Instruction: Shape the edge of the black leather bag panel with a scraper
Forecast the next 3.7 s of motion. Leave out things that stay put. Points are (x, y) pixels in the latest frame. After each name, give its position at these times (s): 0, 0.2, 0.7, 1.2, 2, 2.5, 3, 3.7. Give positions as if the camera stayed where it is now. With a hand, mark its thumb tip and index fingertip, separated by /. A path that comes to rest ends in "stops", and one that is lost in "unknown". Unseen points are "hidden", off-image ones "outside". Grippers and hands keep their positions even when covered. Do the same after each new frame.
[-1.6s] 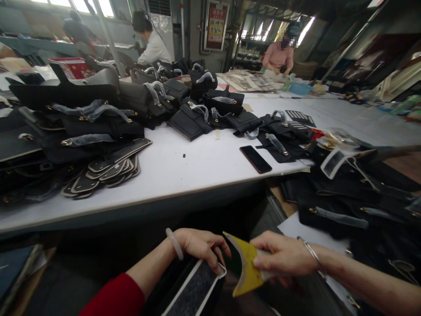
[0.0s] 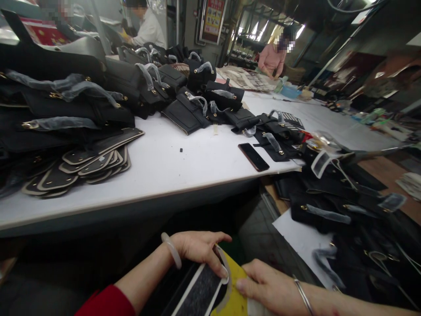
yellow scraper with curved notch: (236, 291) (233, 289) (233, 286) (231, 286) outside (268, 282) (238, 264) (244, 269)
black leather bag with grey white-edged base: (199, 294) (199, 291) (199, 290) (199, 291) outside outside (199, 311) outside
left hand: (227, 288)/(233, 243) (225, 292)/(232, 241) (223, 293)/(233, 237) (219, 292)/(234, 231) (232, 271)/(225, 258) (223, 267)/(218, 253) (223, 265)/(219, 256) (221, 267)/(222, 259)
right hand: (237, 287)/(241, 302) (231, 287)/(240, 302) (234, 283)/(239, 296) (229, 284)/(233, 298) (216, 303)/outside (256, 280)/(230, 274) (227, 260)/(212, 252) (231, 270)/(216, 265)

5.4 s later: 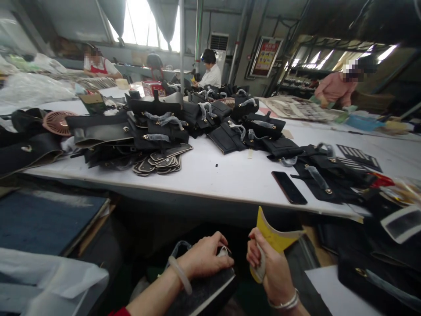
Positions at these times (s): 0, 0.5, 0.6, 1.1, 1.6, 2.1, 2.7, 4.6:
yellow scraper with curved notch: (270, 242) (248, 240) (244, 240) (230, 238) (243, 248) (235, 248) (236, 255) (231, 238)
black leather bag with grey white-edged base: (205, 293) (202, 285) (204, 283) (203, 284) (206, 280) (212, 275) (214, 280) (197, 292)
left hand: (232, 265)/(229, 250) (224, 245)/(229, 248) (224, 245)/(230, 248) (223, 247)/(228, 252) (221, 249)/(222, 242) (220, 248)/(226, 241) (221, 250)/(221, 254) unknown

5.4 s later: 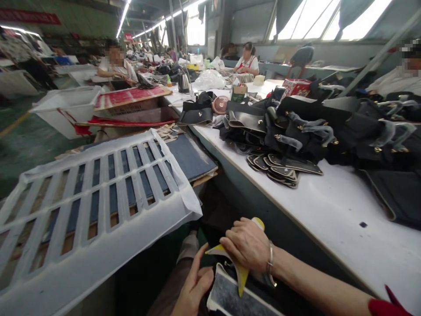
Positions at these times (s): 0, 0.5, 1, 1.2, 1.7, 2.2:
yellow scraper with curved notch: (239, 263) (226, 261) (228, 264) (229, 264) (232, 270) (234, 287)
black leather bag with grey white-edged base: (240, 300) (236, 293) (236, 293) (237, 292) (236, 298) (228, 311)
left hand: (211, 267)/(208, 247) (208, 269)/(200, 246) (213, 272)/(217, 279) (214, 273)/(216, 284) (213, 273)/(217, 278) (212, 276)/(215, 287)
right hand: (221, 240)/(233, 249) (201, 255)/(215, 249) (202, 258)/(216, 251) (203, 259)/(217, 252) (204, 257)/(218, 254) (208, 260)/(221, 267)

